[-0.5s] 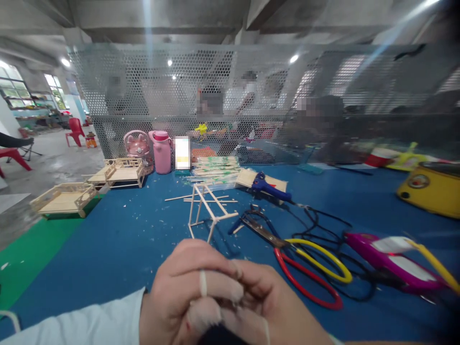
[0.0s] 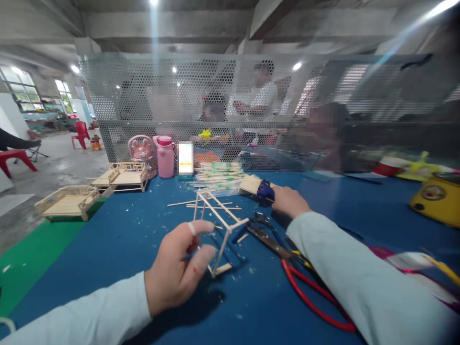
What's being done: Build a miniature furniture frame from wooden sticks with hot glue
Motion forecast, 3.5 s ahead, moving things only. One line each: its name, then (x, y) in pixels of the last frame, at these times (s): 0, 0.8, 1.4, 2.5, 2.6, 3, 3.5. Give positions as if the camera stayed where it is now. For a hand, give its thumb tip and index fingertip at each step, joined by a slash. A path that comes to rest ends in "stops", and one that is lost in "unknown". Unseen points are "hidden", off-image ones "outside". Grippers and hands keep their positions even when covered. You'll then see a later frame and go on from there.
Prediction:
wooden stick frame: (218, 230) (200, 265) (202, 268) stops
blue hot glue gun: (266, 192) (288, 221) (274, 261) (269, 260) (268, 259) (269, 261) (258, 266)
left hand: (211, 245)/(214, 225) (192, 210)/(197, 209) (206, 233)/(195, 199) (209, 235)/(188, 193) stops
right hand: (265, 197)/(269, 191) (261, 222)/(258, 220) (255, 270)/(254, 232) (252, 264)/(248, 229) (252, 265)/(248, 230) (254, 266)/(251, 231) (245, 272)/(242, 233)

